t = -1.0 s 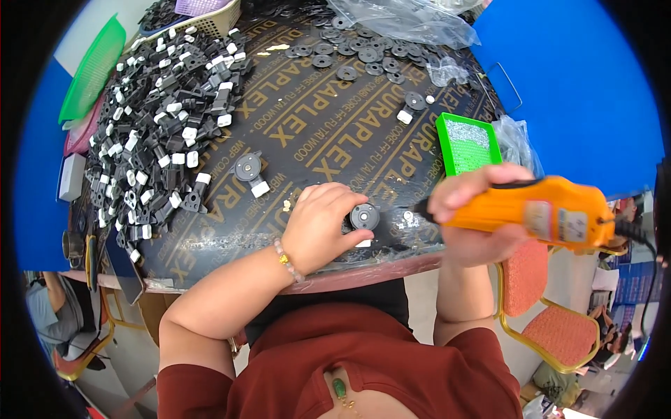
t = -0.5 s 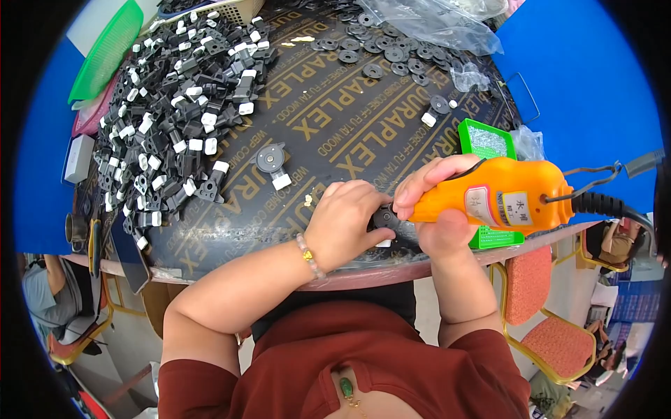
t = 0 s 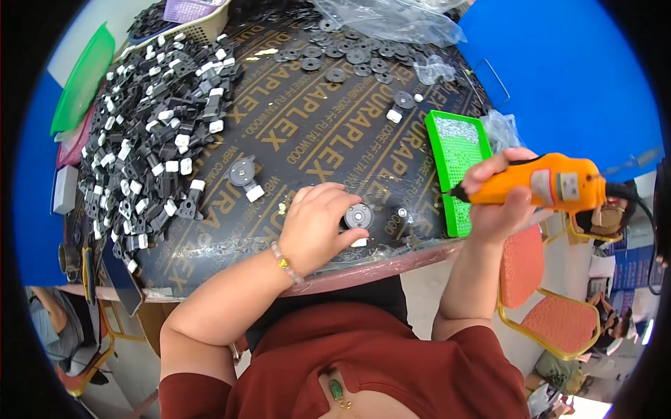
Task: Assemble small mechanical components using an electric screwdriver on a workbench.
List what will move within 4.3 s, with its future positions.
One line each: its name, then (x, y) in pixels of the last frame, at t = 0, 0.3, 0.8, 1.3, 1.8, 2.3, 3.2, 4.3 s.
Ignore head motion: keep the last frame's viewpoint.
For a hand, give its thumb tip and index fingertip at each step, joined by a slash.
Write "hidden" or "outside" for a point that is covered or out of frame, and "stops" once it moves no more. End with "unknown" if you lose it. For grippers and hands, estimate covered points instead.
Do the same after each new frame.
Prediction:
orange electric screwdriver: (537, 183) (532, 180) (536, 186) (484, 211) (466, 208) (465, 200) (540, 191) (468, 183)
black disc assembly with white tab: (358, 219) (361, 219) (361, 220) (361, 219) (362, 218) (359, 218) hidden (265, 184)
black disc assembly with white tab: (403, 104) (403, 104) (403, 104) (403, 104) (403, 104) (403, 104) (383, 137) (352, 218)
left hand: (361, 235)/(358, 202) (362, 234)/(359, 201) (362, 234)/(359, 201) (361, 233)/(362, 200) (362, 231)/(363, 199) (360, 229)/(355, 197) (388, 134)/(389, 121) (352, 231)/(350, 200)
right hand: (520, 191)/(505, 150) (520, 172)/(516, 160) (528, 181)/(525, 164) (479, 245)/(443, 175) (452, 236)/(422, 177) (464, 234)/(428, 169) (535, 195)/(527, 168) (445, 214)/(418, 147)

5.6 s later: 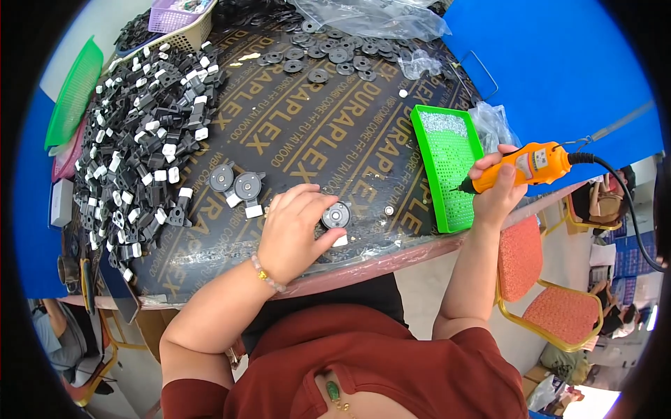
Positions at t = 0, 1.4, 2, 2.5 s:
orange electric screwdriver: (520, 169) (421, 186) (524, 159) (522, 166)
right hand: (508, 163)/(502, 147) (378, 220)/(360, 169) (505, 150)/(504, 137) (509, 157)/(506, 145)

